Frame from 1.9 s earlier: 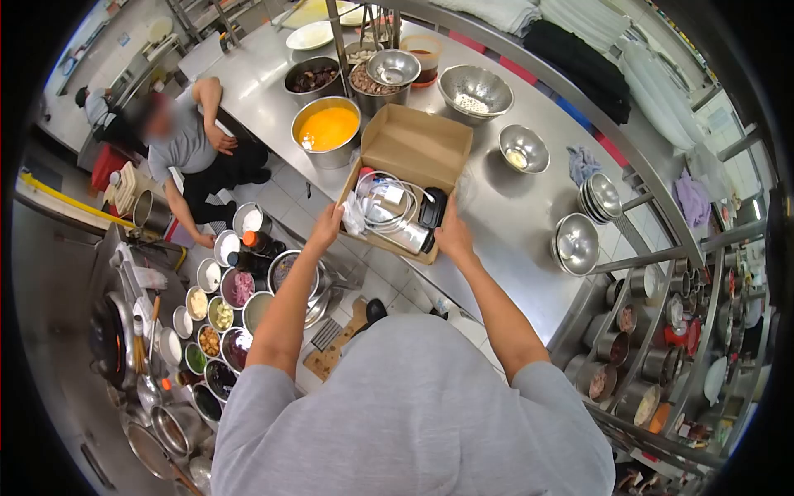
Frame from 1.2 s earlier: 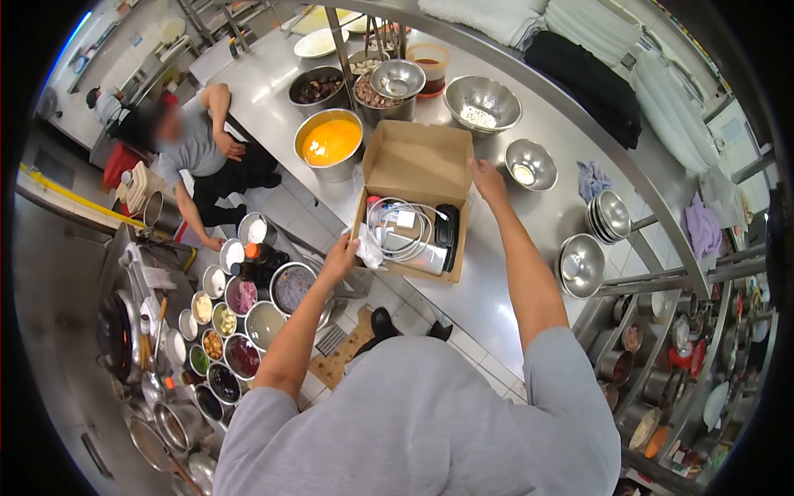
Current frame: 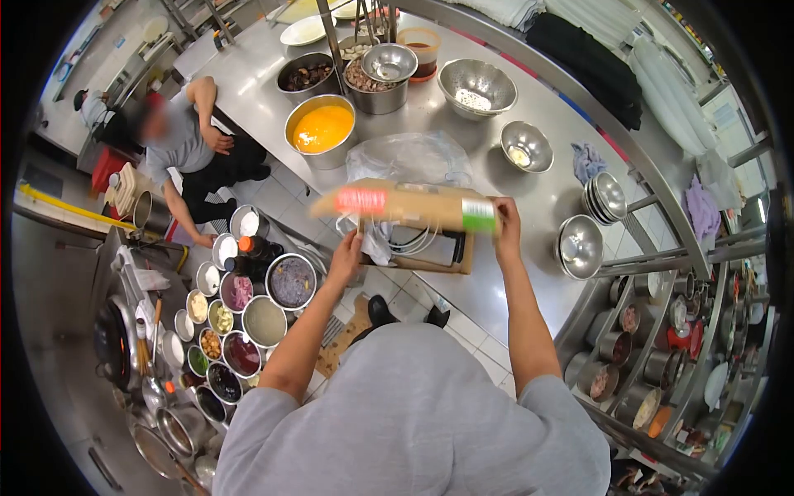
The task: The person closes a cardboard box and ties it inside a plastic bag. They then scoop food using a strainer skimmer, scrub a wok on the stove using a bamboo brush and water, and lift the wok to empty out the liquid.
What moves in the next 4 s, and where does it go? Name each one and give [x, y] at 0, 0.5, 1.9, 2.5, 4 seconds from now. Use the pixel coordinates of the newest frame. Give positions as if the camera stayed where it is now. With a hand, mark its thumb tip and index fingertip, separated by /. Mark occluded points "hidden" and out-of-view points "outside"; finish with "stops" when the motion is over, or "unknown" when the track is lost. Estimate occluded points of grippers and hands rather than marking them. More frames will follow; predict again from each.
cardboard box with stickers: [412, 226] [415, 225] [415, 236] [420, 241] [412, 238]
left hand: [359, 235]/[355, 230] [353, 228]/[340, 198] [360, 281]/[354, 246] [368, 278]/[361, 261] [355, 270]/[349, 258]
right hand: [490, 206]/[492, 200] [488, 223]/[493, 205] [459, 289]/[474, 258] [468, 288]/[477, 270] [456, 279]/[468, 266]

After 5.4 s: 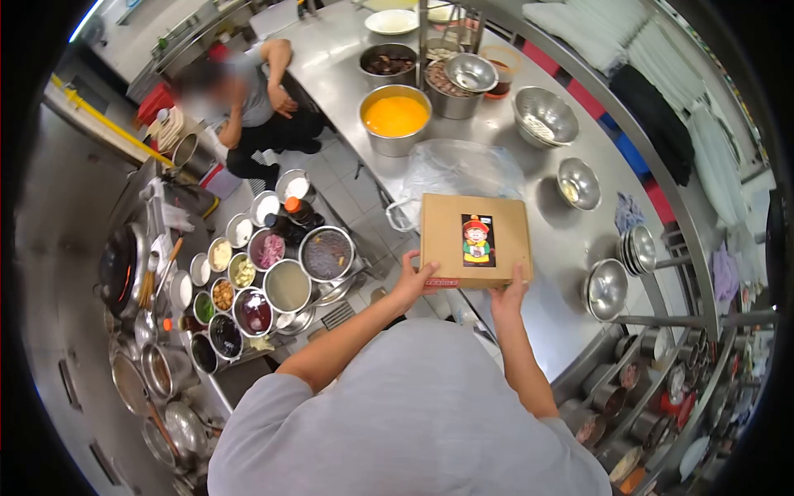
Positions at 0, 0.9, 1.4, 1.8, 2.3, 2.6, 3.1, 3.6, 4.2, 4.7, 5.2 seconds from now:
cardboard box with stickers: [475, 241] [465, 259] [467, 256] [470, 233] [475, 214] [472, 199] [455, 196] stops
clear plastic bag: [459, 171] [462, 175] [464, 174] [455, 190] [470, 213] [464, 207] [457, 204] [454, 199] [451, 194] stops
left hand: [436, 258]/[422, 251] [412, 191]/[405, 187] [421, 245]/[423, 238] [407, 266]/[410, 272] [443, 308]/[436, 312] [434, 309]/[431, 313] [407, 239]/[413, 241] [484, 270]/[498, 250] [476, 251]/[472, 246] [442, 244]/[439, 237] [465, 248]/[462, 244]
right hand: [518, 259]/[519, 261] [503, 262]/[499, 253] [496, 233]/[481, 234] [510, 224]/[496, 226] [513, 224]/[505, 220] [498, 212]/[490, 210] [537, 250]/[535, 242] [488, 274]/[482, 271] [451, 245]/[444, 238] [487, 257]/[487, 254] [476, 230]/[471, 224]

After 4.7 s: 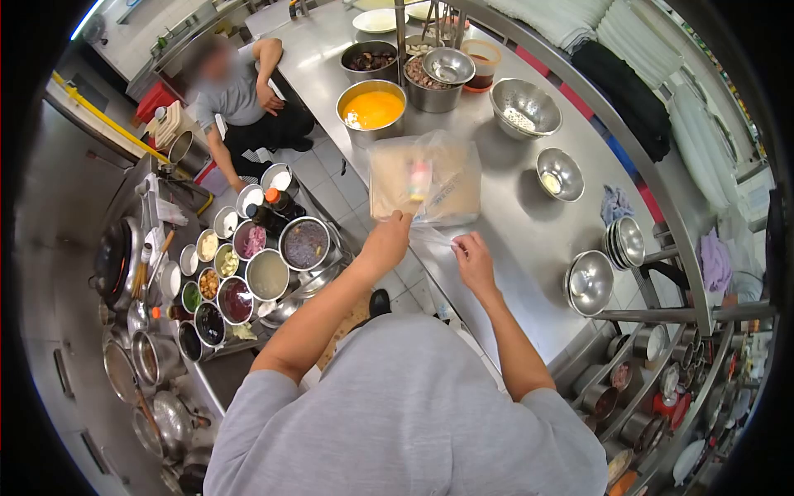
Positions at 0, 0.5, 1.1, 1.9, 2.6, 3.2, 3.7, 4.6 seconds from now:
left hand: [409, 231]/[407, 224] [432, 235]/[431, 232] [430, 226]/[429, 214] [428, 232]/[426, 231] [389, 226]/[394, 214] [383, 224]/[381, 220] [393, 222]/[399, 226] [389, 229]/[381, 228]
right hand: [456, 244]/[456, 242] [439, 215]/[434, 209] [430, 228]/[427, 213] [432, 243]/[431, 244] [435, 250]/[433, 245] [430, 249]/[431, 245] [380, 216]/[378, 215] [392, 227]/[392, 224]

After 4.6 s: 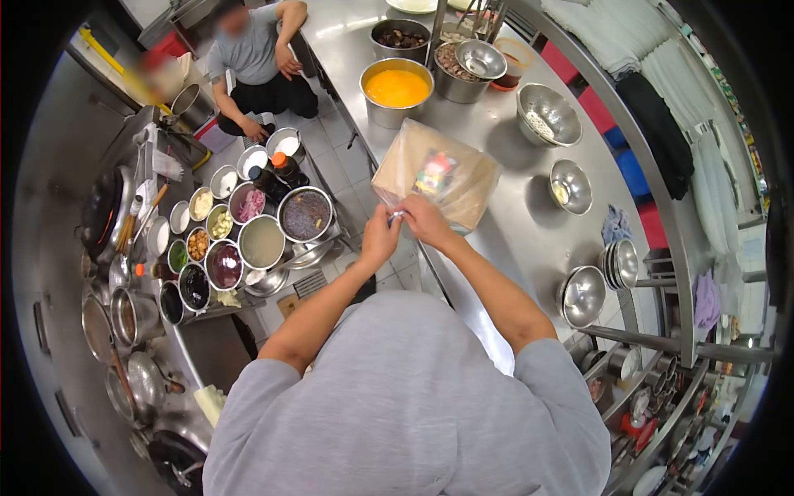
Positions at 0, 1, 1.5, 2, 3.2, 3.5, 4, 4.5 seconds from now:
cardboard box with stickers: [435, 177] [435, 177] [431, 178] [381, 260] [376, 287] [387, 232] hidden hidden
clear plastic bag: [433, 180] [434, 176] [435, 183] [389, 257] [385, 280] [394, 228] hidden hidden
left hand: [399, 213]/[390, 210] [401, 214]/[405, 212] [395, 171]/[388, 168] [332, 272]/[339, 249] [260, 366]/[258, 357] [258, 378]/[255, 370] [269, 385]/[267, 382] [273, 364]/[275, 360]
right hand: [403, 212]/[403, 208] [430, 209]/[430, 207] [474, 202]/[478, 206] [468, 241]/[475, 228] [400, 308]/[403, 302] [411, 247]/[412, 245] [410, 208]/[425, 208] [355, 301]/[355, 293]

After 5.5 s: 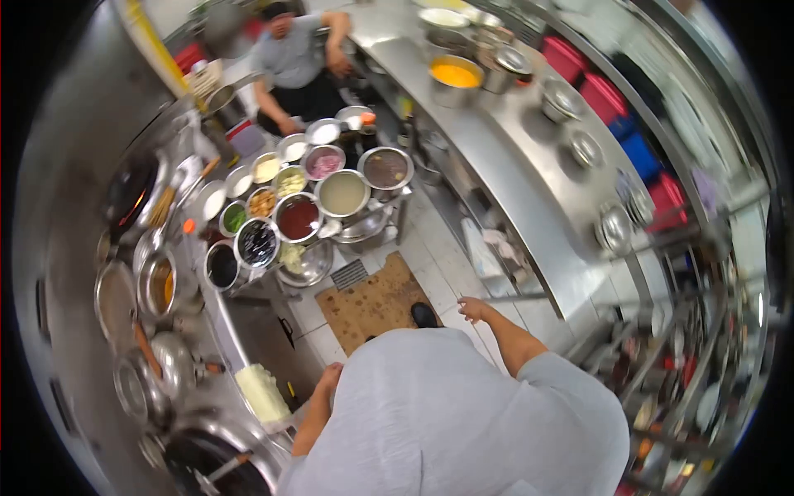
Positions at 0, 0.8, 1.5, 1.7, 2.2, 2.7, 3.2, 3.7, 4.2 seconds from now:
large mesh strainer with wooden handle: [117, 305] [117, 305] [117, 305] [117, 305] [117, 305] [117, 305] [116, 303] [95, 329] [103, 422]
small metal mesh skimmer: hidden [106, 299] [106, 299] [106, 299] [106, 299] [106, 299] [106, 299] [106, 299] [108, 399]
left hand: [342, 360]/[346, 358] [376, 398]/[373, 393] [409, 450]/[409, 447] [401, 440]/[401, 438] [351, 442]/[352, 437] [242, 464]/[249, 457] [129, 374]/[141, 351] [116, 366]/[115, 361] [156, 455]/[141, 457]
right hand: [459, 311]/[455, 301] [373, 305]/[366, 306] [289, 371]/[292, 366] [287, 378]/[293, 378] [289, 379]/[294, 380] [142, 369]/[148, 381] [127, 349]/[135, 357] [128, 313]/[137, 326] [140, 383]/[128, 379]

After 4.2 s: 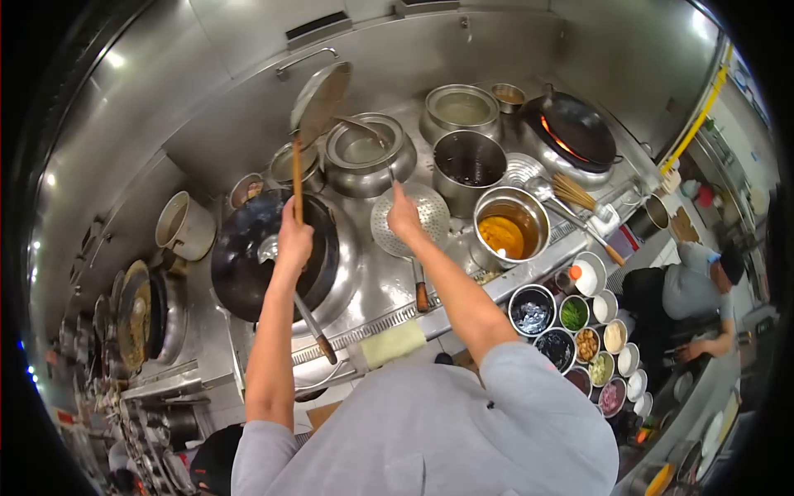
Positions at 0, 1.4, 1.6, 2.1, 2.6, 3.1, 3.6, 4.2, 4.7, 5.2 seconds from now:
large mesh strainer with wooden handle: [320, 103] [397, 173] [393, 169] [382, 157] [391, 179] [389, 202] [378, 191] [349, 156] [282, 140] [215, 210]
small metal mesh skimmer: [362, 140] [464, 178] [465, 173] [467, 161] [427, 158] [476, 159] [463, 146] stops
long steel ladle: [269, 250] [269, 250] [269, 250] [269, 250] [269, 250] [269, 250] [269, 250] [277, 219] [375, 122] [338, 155]
browned meat pieces: hidden [449, 175] [447, 164] [449, 151] [397, 168] [373, 215] [357, 203] [324, 177] [263, 150] [186, 247]
left hand: [302, 224]/[292, 195] [411, 291]/[394, 265] [408, 285]/[393, 260] [376, 282]/[368, 256] [364, 307]/[363, 282] [347, 335]/[354, 310] [341, 330]/[339, 306] [324, 318]/[327, 287] [268, 289]/[272, 260] [211, 338]/[214, 319]
right hand: [398, 206]/[398, 181] [525, 164]/[526, 166] [523, 173]/[526, 174] [542, 194]/[545, 196] [507, 221]/[504, 215] [506, 210]/[504, 214] [392, 360]/[391, 359] [325, 295]/[317, 294] [384, 187]/[394, 180] [354, 188]/[357, 193]

